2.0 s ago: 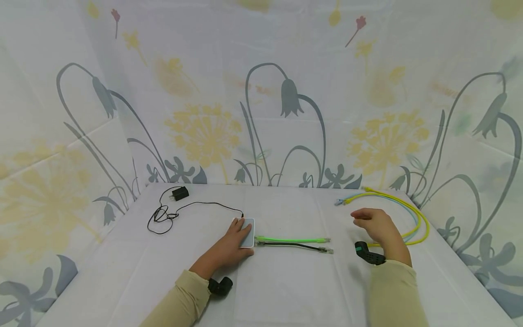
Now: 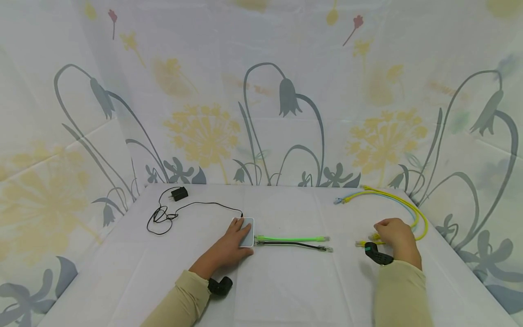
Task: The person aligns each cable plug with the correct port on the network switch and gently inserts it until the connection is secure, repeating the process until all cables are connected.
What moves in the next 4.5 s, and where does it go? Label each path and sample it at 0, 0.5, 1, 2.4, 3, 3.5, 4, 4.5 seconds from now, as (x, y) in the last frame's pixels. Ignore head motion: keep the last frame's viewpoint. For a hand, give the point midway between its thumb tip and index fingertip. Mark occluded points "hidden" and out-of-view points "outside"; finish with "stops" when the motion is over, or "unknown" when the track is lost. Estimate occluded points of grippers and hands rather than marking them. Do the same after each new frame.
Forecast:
short yellow network cable: (406, 206) (406, 207) (405, 208) (401, 218) (400, 221) (396, 224) (394, 226) (391, 227)
right hand: (378, 226) (371, 228) (359, 228) (332, 216) (324, 219) (316, 223) (309, 224) (304, 226)

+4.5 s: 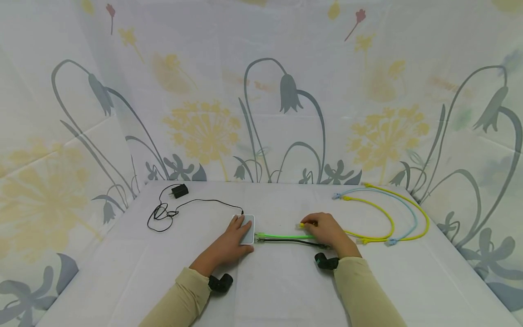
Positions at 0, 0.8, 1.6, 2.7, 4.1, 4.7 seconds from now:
short yellow network cable: (392, 225) (386, 228) (382, 230) (374, 233) (363, 234) (360, 235)
right hand: (305, 223) (296, 226) (289, 227) (279, 228) (269, 224) (267, 226)

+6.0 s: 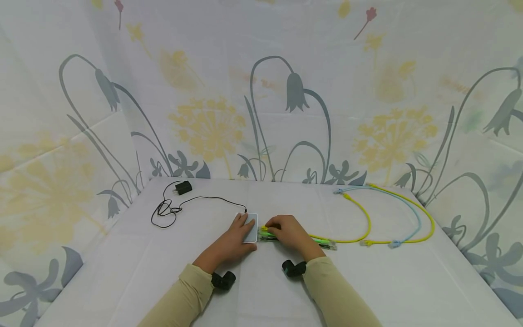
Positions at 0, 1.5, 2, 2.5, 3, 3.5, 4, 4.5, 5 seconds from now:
short yellow network cable: (361, 239) (359, 238) (355, 237) (351, 237) (351, 236) (351, 236) (351, 237) (352, 238) (356, 238)

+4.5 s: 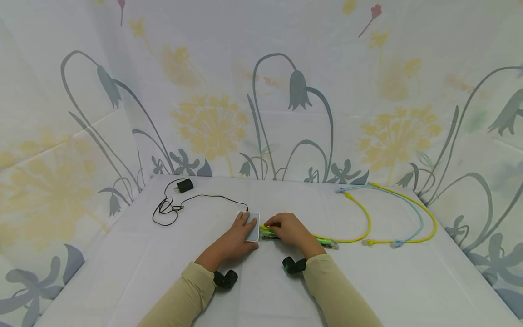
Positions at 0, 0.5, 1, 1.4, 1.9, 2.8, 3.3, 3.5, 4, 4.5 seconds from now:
right hand: (268, 226) (272, 227) (276, 227) (280, 228) (287, 227) (307, 221) (318, 221) (322, 221) (337, 222) (348, 225)

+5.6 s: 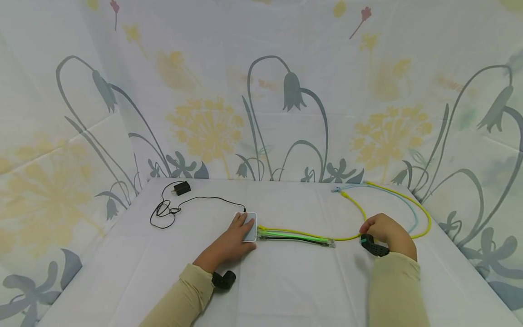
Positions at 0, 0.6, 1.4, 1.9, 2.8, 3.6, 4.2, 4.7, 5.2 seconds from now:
long yellow network cable: (429, 219) (429, 219) (427, 219) (425, 220) (418, 223) (415, 224) (410, 224) (406, 224) (402, 225)
light blue network cable: (402, 199) (402, 199) (402, 199) (402, 199) (399, 204) (399, 206) (398, 207) (397, 208) (396, 211)
right hand: (365, 234) (368, 238) (363, 229) (356, 222) (343, 216) (334, 219) (326, 222) (321, 225) (315, 224)

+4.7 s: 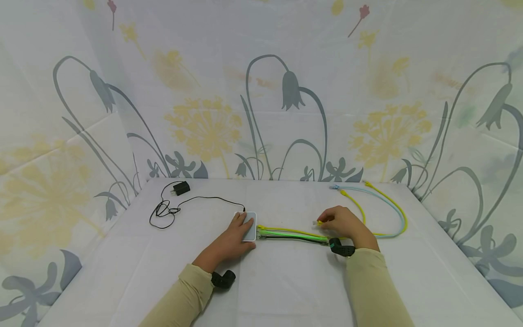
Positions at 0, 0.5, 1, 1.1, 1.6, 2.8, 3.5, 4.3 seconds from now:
long yellow network cable: (405, 223) (401, 224) (397, 224) (396, 224) (390, 224) (378, 224) (375, 225) (372, 224)
right hand: (320, 224) (314, 223) (308, 223) (307, 223) (300, 222) (286, 224) (282, 219) (279, 212)

